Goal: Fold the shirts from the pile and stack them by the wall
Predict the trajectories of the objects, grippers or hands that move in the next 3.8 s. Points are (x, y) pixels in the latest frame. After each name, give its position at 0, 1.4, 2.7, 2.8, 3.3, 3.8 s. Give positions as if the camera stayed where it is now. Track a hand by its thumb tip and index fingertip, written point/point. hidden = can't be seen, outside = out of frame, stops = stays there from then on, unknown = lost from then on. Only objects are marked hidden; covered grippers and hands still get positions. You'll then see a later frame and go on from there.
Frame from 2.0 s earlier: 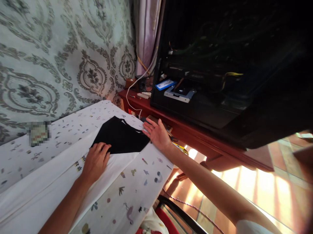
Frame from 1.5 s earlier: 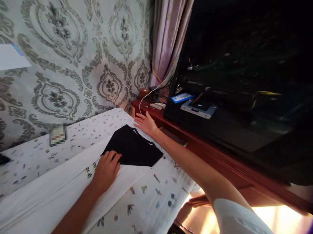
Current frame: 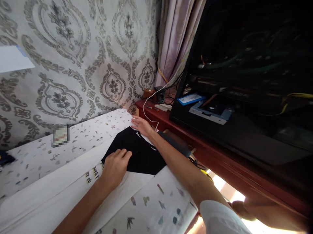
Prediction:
white shirt with black sleeves: (94, 175) (94, 178) (97, 186) (95, 188) stops
left hand: (125, 156)/(130, 155) (128, 166)/(132, 164) (3, 218)/(21, 209) (10, 215)/(23, 208) (86, 189)/(91, 177) unknown
right hand: (136, 118)/(132, 117) (132, 125)/(127, 124) (108, 150)/(109, 142) (86, 173)/(83, 163) (58, 175)/(64, 179) (58, 182)/(63, 186)

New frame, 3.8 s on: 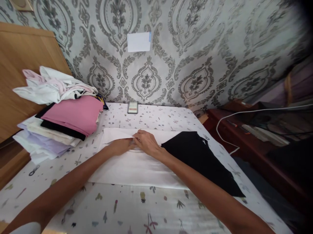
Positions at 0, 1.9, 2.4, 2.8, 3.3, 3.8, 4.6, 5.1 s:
white shirt with black sleeves: (156, 161) (147, 155) (146, 154) (150, 155) (154, 160) (154, 158) (143, 158) (144, 156)
right hand: (135, 138)/(134, 142) (233, 124)/(213, 120) (232, 126)/(213, 121) (232, 125)/(212, 121) (221, 121)/(205, 123) (126, 159)/(123, 148) (151, 156)/(147, 150) (206, 179)/(203, 168)

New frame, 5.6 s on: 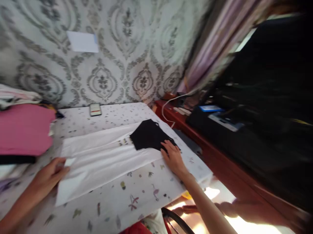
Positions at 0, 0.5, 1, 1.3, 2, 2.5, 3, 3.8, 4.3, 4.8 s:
white shirt with black sleeves: (121, 152) (121, 151) (121, 150) (120, 150) (120, 150) (132, 147) (137, 146) (137, 145) (137, 146) (139, 143)
left hand: (68, 167)/(65, 164) (58, 159)/(61, 157) (62, 159)/(65, 157) (60, 146)/(67, 140) (65, 142)/(64, 141) (95, 124)/(93, 123) (124, 127)/(120, 128) (123, 128)/(120, 128) (122, 128)/(121, 126) (116, 131)/(120, 130)
right hand: (162, 149)/(160, 143) (100, 177)/(94, 175) (87, 167)/(83, 162) (63, 185)/(65, 166) (58, 198)/(51, 191) (102, 168)/(89, 169) (128, 163)/(123, 161) (130, 164)/(121, 153) (137, 166)/(130, 159) (128, 149)/(128, 148)

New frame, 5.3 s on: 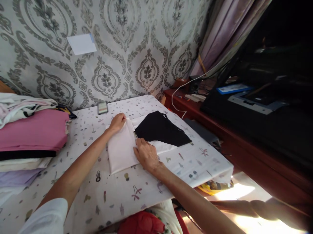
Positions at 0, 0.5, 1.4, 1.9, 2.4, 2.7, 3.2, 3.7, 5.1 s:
left hand: (125, 121)/(126, 121) (123, 128)/(126, 124) (109, 128)/(106, 128) (108, 129)/(106, 126) (125, 128)/(134, 127) (126, 127)/(131, 127) (130, 175)/(131, 169) (110, 177)/(113, 172) (107, 131)/(105, 129)
right hand: (136, 148)/(136, 145) (126, 145)/(125, 133) (109, 170)/(111, 164) (111, 166)/(112, 164) (136, 152)/(141, 151) (136, 150)/(136, 150) (134, 147)/(135, 144) (136, 150)/(135, 146) (118, 167)/(115, 168)

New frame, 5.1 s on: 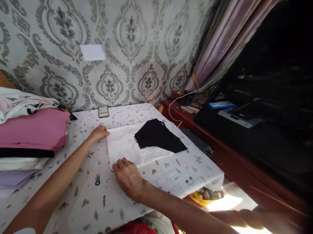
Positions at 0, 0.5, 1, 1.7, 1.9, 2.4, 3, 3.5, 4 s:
white shirt with black sleeves: (141, 144) (131, 145) (118, 153) (142, 148) (142, 147) (144, 147) (141, 145) (139, 148) (139, 145)
left hand: (108, 134)/(106, 132) (101, 135)/(96, 133) (84, 133)/(83, 128) (142, 122)/(140, 121) (143, 122)/(142, 122) (142, 138)/(140, 130) (137, 144)/(137, 136) (141, 131)/(143, 125) (160, 150)/(161, 140)
right hand: (119, 170)/(116, 171) (105, 177)/(103, 175) (86, 184)/(83, 185) (163, 148)/(164, 152) (165, 147)/(166, 151) (166, 148)/(168, 152) (136, 160)/(139, 143) (132, 166)/(137, 146) (172, 148)/(168, 142)

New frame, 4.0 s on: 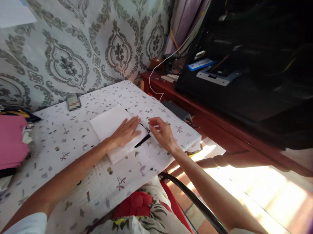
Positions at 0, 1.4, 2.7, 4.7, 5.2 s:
white shirt with black sleeves: (117, 132) (117, 133) (120, 118) (105, 90) (105, 90)
left hand: (140, 131)/(141, 120) (124, 165)/(126, 147) (107, 124)/(105, 118) unknown
right hand: (150, 126)/(146, 121) (104, 121)/(100, 117) (128, 103)/(129, 102) (108, 119)/(106, 119) (87, 152)/(84, 155)

